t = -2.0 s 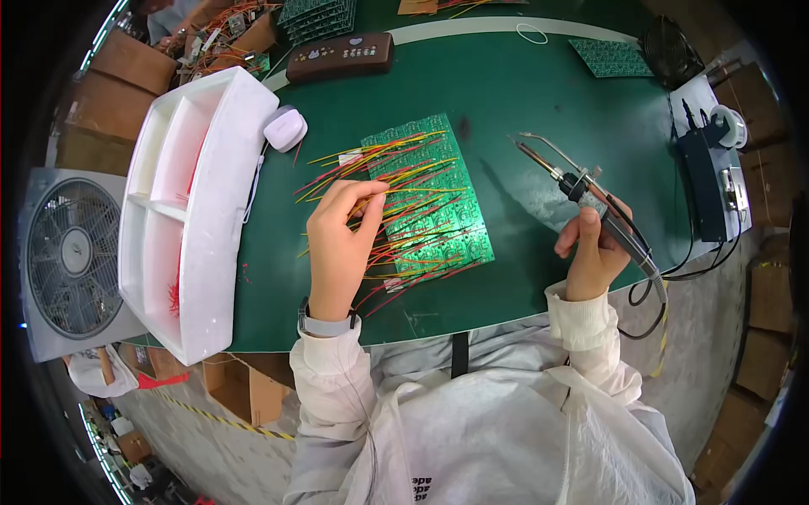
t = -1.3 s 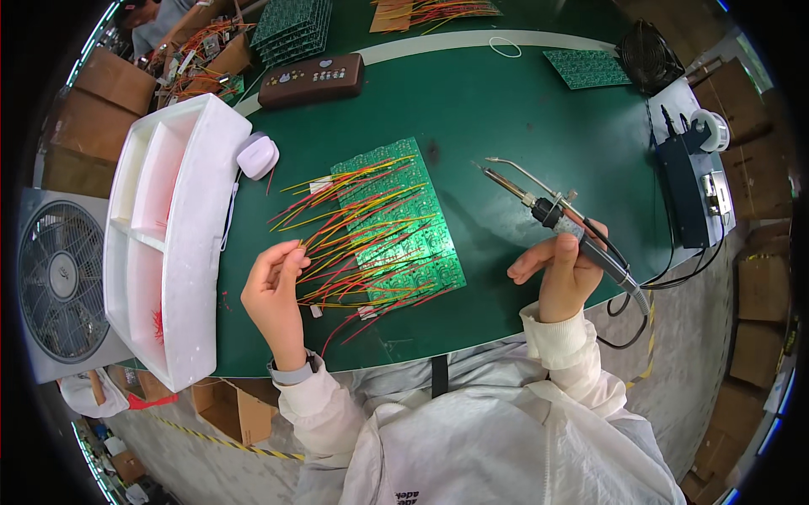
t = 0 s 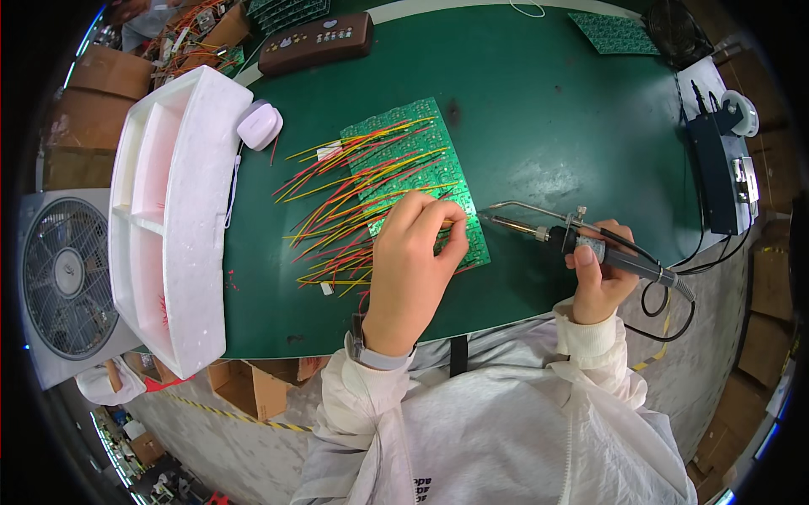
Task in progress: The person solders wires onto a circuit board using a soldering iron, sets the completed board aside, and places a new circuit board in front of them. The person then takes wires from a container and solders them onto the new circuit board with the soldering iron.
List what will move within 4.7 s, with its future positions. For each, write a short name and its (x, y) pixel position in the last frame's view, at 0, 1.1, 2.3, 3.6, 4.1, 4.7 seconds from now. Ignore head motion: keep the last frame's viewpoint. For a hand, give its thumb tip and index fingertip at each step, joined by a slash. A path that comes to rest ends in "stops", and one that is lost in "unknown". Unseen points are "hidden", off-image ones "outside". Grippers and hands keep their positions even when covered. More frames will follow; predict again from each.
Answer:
soldering iron: (587, 245) (585, 233) (572, 250) (588, 251) (613, 236) (599, 219)
left hand: (452, 226)/(453, 219) (454, 211)/(455, 203) (454, 210)/(455, 204) (457, 210)/(456, 202) (436, 204)/(459, 188) (437, 309)/(442, 278)
right hand: (576, 246)/(585, 234) (576, 230)/(586, 218) (554, 259)/(576, 235) (570, 258)/(591, 237) (600, 243)/(614, 230) (589, 229)/(600, 204)

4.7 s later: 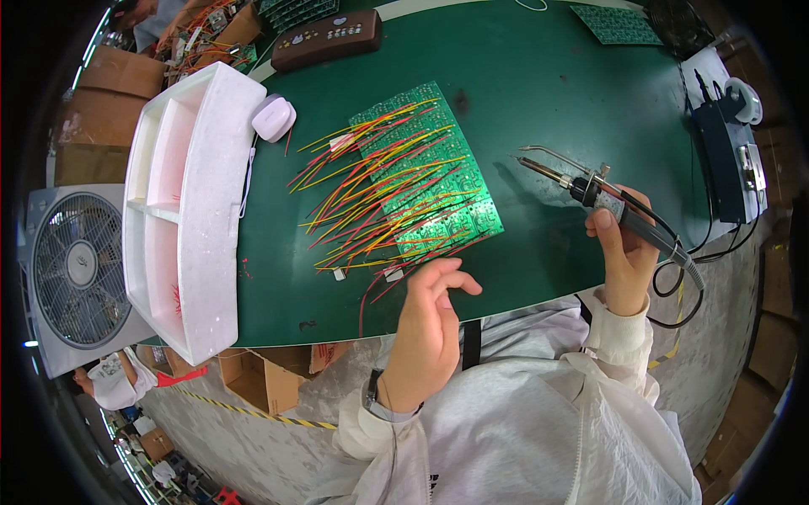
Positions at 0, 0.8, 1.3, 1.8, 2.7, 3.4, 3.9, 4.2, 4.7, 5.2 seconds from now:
soldering iron: (607, 203) (605, 208) (603, 213) (602, 216) (611, 187) (623, 192) (610, 209) (612, 214) (620, 237) (606, 240)
yellow wire: hidden hidden (447, 289) (433, 297) outside hidden hidden hidden hidden hidden
left hand: (448, 292)/(453, 261) (462, 310)/(455, 270) (446, 293)/(447, 285) (450, 296)/(446, 290) outside outside (460, 248)/(456, 243) (469, 237)/(468, 230) (476, 218)/(479, 214) unknown
right hand: (597, 213)/(608, 190) (600, 217)/(603, 194) (596, 221)/(602, 201) (596, 226)/(602, 205) (608, 188)/(602, 174) (612, 195)/(621, 174) (597, 213)/(609, 193) (598, 216)/(609, 199) (610, 238)/(623, 219) (587, 246)/(602, 229)

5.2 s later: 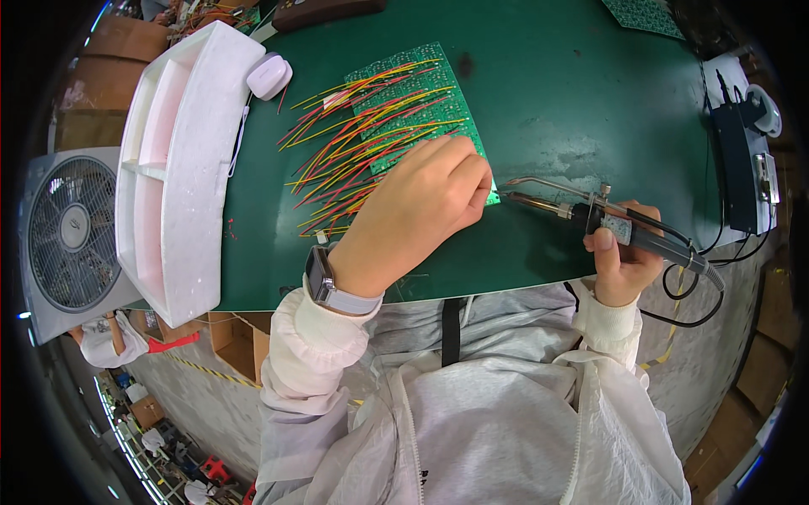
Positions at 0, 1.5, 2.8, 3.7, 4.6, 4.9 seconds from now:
soldering iron: (612, 226) (608, 227) (595, 250) (582, 268) (584, 262) (584, 262)
right hand: (590, 230)/(608, 214) (587, 236)/(608, 218) (572, 257)/(596, 232) (560, 267)/(588, 250) stops

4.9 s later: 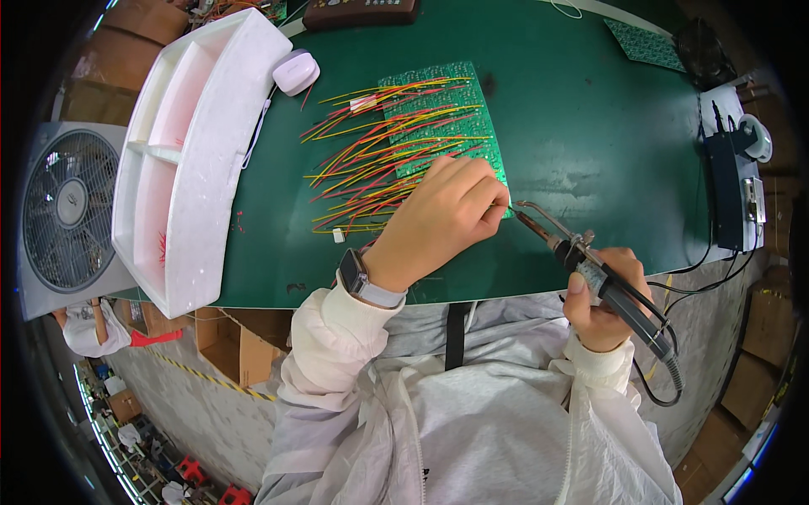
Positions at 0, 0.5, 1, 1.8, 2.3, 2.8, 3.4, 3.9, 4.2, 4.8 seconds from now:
soldering iron: (589, 270) (589, 272) (590, 273) (597, 277) (612, 261) (621, 245) (609, 251) (600, 252) stops
yellow wire: hidden hidden hidden hidden (472, 211) (419, 241) (443, 229) (437, 226) (439, 229) (440, 232)
left hand: (487, 208)/(497, 203) (488, 206)/(494, 204) (489, 208)/(495, 204) (490, 207)/(497, 203) (472, 217)/(475, 200) (434, 238)/(425, 231) (485, 213)/(488, 203) stops
right hand: (571, 269)/(597, 260) (570, 270)/(596, 261) (569, 272)/(596, 260) (577, 277)/(602, 265) (593, 262)/(613, 250) (613, 245)/(620, 233) (598, 251)/(611, 240) (584, 254)/(603, 240) (582, 259)/(601, 242) (579, 261)/(601, 244)

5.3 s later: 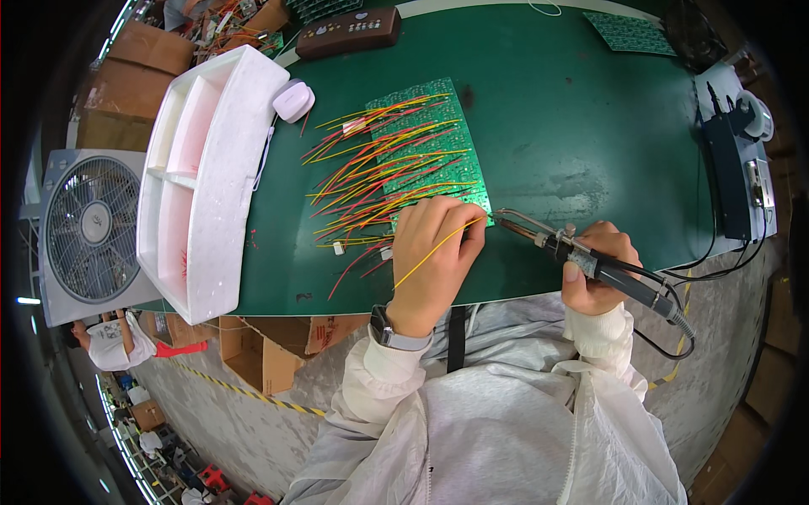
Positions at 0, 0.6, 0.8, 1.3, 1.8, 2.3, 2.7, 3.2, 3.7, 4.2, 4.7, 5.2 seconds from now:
soldering iron: (582, 259) (587, 258) (586, 257) (617, 239) (619, 223) (628, 211) (629, 217) (618, 55) (538, 64) (536, 61) (551, 75) (558, 85)
left hand: (475, 220)/(476, 214) (476, 221)/(475, 215) (473, 221)/(474, 216) (462, 291)/(473, 286) (459, 246)/(468, 218) (471, 240)/(480, 210) (221, 80)/(220, 73) (245, 113)/(241, 112) (231, 108)/(228, 111) (211, 103)/(216, 94) (411, 93)/(410, 84) (431, 96)/(424, 96)
right hand: (560, 260)/(583, 245) (567, 261)/(588, 243) (566, 259)/(587, 242) (607, 239)/(619, 227) (619, 216)/(624, 213) (624, 208)/(627, 203) (631, 213)/(631, 206) (622, 50)/(601, 57) (532, 52)/(525, 57) (534, 53)/(528, 57) (546, 68)/(548, 66) (555, 71)/(556, 79)

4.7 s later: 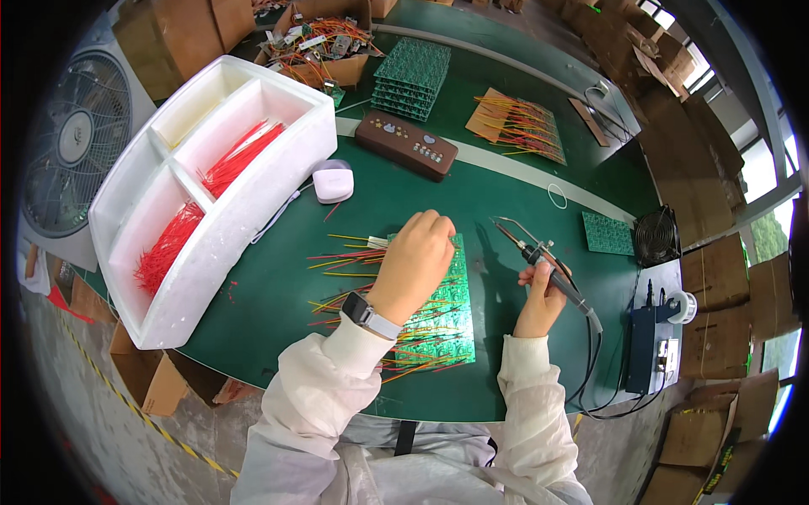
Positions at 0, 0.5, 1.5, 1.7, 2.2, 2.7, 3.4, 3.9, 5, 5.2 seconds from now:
soldering iron: (545, 266) (547, 276) (540, 281) (539, 280) (537, 282) (535, 284) (532, 285) (538, 289) (528, 297) (511, 299)
left hand: (442, 240)/(447, 233) (454, 248)/(450, 246) (451, 248)/(449, 247) (450, 247)/(448, 246) (452, 249)/(449, 247) (452, 250)/(451, 248) (453, 251)/(453, 246) (454, 251)/(454, 248) (258, 142)/(255, 139) (260, 144)/(257, 139)
right hand: (545, 262)/(544, 257) (551, 268)/(546, 270) (543, 267)/(538, 276) (541, 266)/(536, 275) unknown

